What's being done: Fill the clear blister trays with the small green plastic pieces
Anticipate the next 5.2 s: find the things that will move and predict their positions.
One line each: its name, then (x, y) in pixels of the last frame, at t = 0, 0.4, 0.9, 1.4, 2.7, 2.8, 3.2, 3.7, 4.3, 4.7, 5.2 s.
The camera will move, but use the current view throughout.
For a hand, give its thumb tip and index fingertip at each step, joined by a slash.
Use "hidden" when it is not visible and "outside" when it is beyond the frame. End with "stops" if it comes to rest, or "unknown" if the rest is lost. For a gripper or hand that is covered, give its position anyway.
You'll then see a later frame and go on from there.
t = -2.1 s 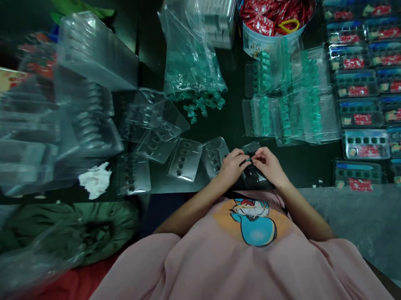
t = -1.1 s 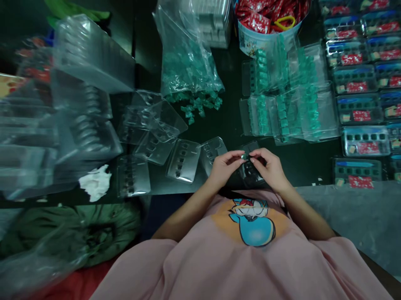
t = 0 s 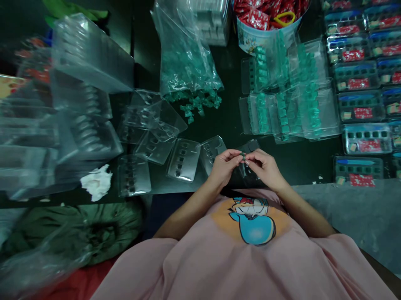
clear blister tray: (253, 164) (254, 163) (254, 162) (253, 163) (245, 158) (244, 158) (244, 157) (246, 163) (244, 157) stops
small green plastic piece: hidden hidden hidden hidden hidden hidden (200, 116) (243, 149) (242, 158) (242, 153) (242, 153)
left hand: (243, 157)/(241, 155) (247, 161)/(247, 156) (248, 160)/(249, 155) (245, 161)/(249, 159) (230, 144)/(230, 133) (209, 123)/(210, 114) (201, 121)/(205, 114) (243, 155)/(243, 145) (242, 161)/(243, 157) stops
right hand: (247, 161)/(244, 161) (263, 153)/(260, 151) (261, 154)/(257, 152) (264, 153)/(257, 150) (256, 149)/(252, 148) (255, 150)/(252, 149) (258, 150)/(254, 149) (246, 151)/(244, 147) (257, 149)/(256, 146) (254, 152)/(253, 151) (253, 153)/(253, 151)

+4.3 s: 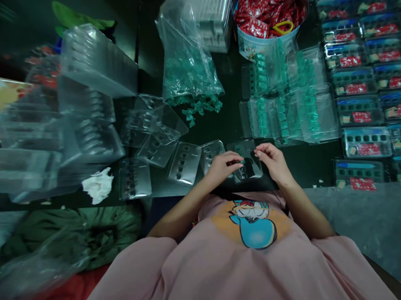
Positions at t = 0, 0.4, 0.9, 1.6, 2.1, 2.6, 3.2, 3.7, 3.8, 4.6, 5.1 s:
small green plastic piece: hidden hidden hidden hidden (192, 123) (241, 154) (242, 160) (242, 160) (242, 159) (243, 166) (243, 167)
left hand: (243, 164)/(244, 161) (240, 162)/(245, 158) (241, 164)/(245, 159) (239, 163)/(242, 159) (191, 128)/(190, 122) (240, 160)/(241, 157) (245, 166)/(239, 162) (245, 163)/(246, 156) (243, 161)/(244, 155) (243, 171)/(245, 167) (243, 171)/(245, 165)
right hand: (257, 152)/(257, 150) (254, 155)/(253, 154) (254, 156)/(253, 155) (244, 161)/(241, 162) (245, 163)/(241, 163) (243, 154)/(242, 150) (244, 162)/(247, 160) (245, 159)/(253, 157) (246, 159)/(254, 156) (252, 158)/(253, 158) (257, 160)/(254, 158)

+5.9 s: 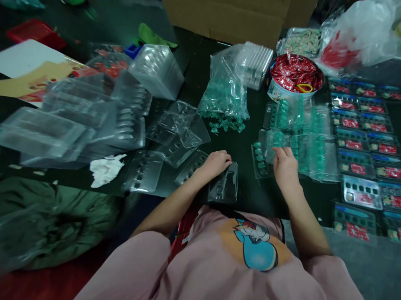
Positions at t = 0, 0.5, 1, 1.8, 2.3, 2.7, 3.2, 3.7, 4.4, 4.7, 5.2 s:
clear blister tray: (263, 159) (237, 153) (239, 152) (239, 152) (241, 150) (242, 149) (242, 148) (243, 146) (293, 147) (308, 156) (310, 161)
clear blister tray: (224, 182) (224, 185) (224, 185) (224, 185) (224, 185) (224, 185) (224, 185) (224, 185) (233, 163) (240, 164) (244, 164)
small green plastic piece: hidden hidden (240, 128) (241, 149) (240, 159) (241, 161) (242, 160) hidden hidden hidden hidden
left hand: (232, 163)/(231, 164) (226, 148)/(227, 145) (227, 138)/(229, 133) (242, 152)/(243, 147) (241, 163)/(244, 158) (241, 165)/(244, 161) (242, 164)/(245, 161) (232, 146)/(231, 138) (232, 149)/(233, 149) (236, 149)/(238, 149) (236, 146)/(243, 147)
right hand: (278, 156)/(271, 149) (249, 142)/(246, 141) (241, 131)/(239, 127) (243, 153)/(245, 148) (247, 167)/(244, 169) (246, 166)/(244, 168) (250, 164)/(245, 166) (251, 161)/(243, 162) (298, 165)/(287, 160) (320, 164)/(311, 159) (318, 164)/(311, 160)

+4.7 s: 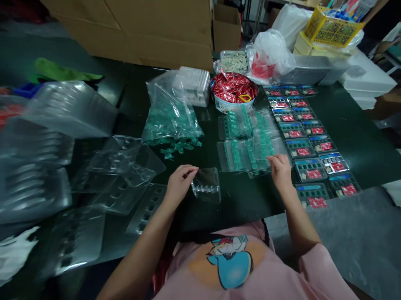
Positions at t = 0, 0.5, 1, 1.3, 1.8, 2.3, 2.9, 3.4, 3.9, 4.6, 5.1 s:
small green plastic piece: hidden hidden hidden (197, 142) (190, 158) (192, 159) (188, 161) (188, 161) (191, 162) stops
left hand: (195, 171)/(198, 170) (194, 168)/(204, 167) (207, 164)/(213, 163) (192, 162)/(196, 157) (189, 157)/(189, 155) (192, 159)/(192, 156) (188, 161)/(189, 159) (187, 161)/(186, 159) (187, 165)/(192, 161) (189, 170)/(188, 166) (191, 171)/(194, 167)
right hand: (272, 161)/(265, 159) (270, 162)/(264, 159) (208, 158)/(201, 158) (200, 147)/(195, 144) (194, 161)/(188, 156) (194, 160)/(190, 158) (191, 161)/(189, 164) (191, 162)/(193, 160) (194, 165)/(195, 162) (192, 169)/(194, 165) (196, 166)/(190, 164)

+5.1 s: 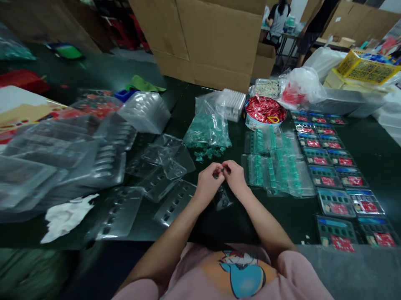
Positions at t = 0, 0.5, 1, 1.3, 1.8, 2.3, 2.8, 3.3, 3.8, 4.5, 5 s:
small green plastic piece: (222, 169) (223, 167) (222, 170) (220, 170) (163, 135) hidden hidden hidden hidden hidden hidden
small green plastic piece: hidden hidden hidden hidden hidden hidden (212, 155) (224, 168) (223, 175) (221, 185) (222, 191)
left hand: (220, 175)/(223, 171) (222, 169)/(223, 164) (222, 172)/(219, 167) (219, 173)/(216, 167) (157, 133)/(153, 130) (141, 127)/(138, 122) (212, 160)/(213, 159) (223, 172)/(222, 170) (223, 179)/(221, 177) (220, 189)/(220, 185) (221, 197)/(221, 190)
right hand: (225, 171)/(220, 168) (225, 170)/(221, 167) (225, 171)/(224, 168) (226, 171)/(226, 167) (220, 175)/(219, 172) (223, 169)/(222, 167) (225, 171)/(221, 168) (225, 170)/(221, 166) (223, 178)/(223, 175) (222, 186)/(224, 182) (222, 192)/(225, 187)

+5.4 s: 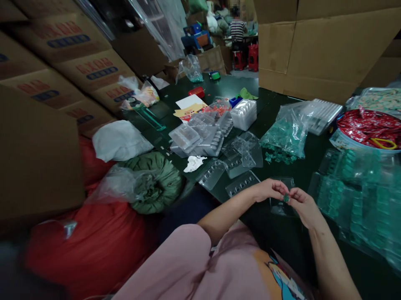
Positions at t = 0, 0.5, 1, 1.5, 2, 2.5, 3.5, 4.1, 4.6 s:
left hand: (286, 202)/(288, 193) (288, 198)/(290, 193) (284, 201)/(292, 193) (282, 203)/(287, 199) (286, 203)/(291, 198) (285, 198)/(289, 189) (285, 199)/(287, 191) (280, 197)/(282, 188) (282, 202)/(285, 195)
right hand: (285, 199)/(290, 196) (289, 201)/(294, 200) (288, 199)/(292, 198) (284, 203)/(288, 202) (287, 203)/(294, 203) (293, 201)/(298, 202) (289, 199)/(289, 202) (285, 197)/(285, 204) (285, 200)/(285, 204)

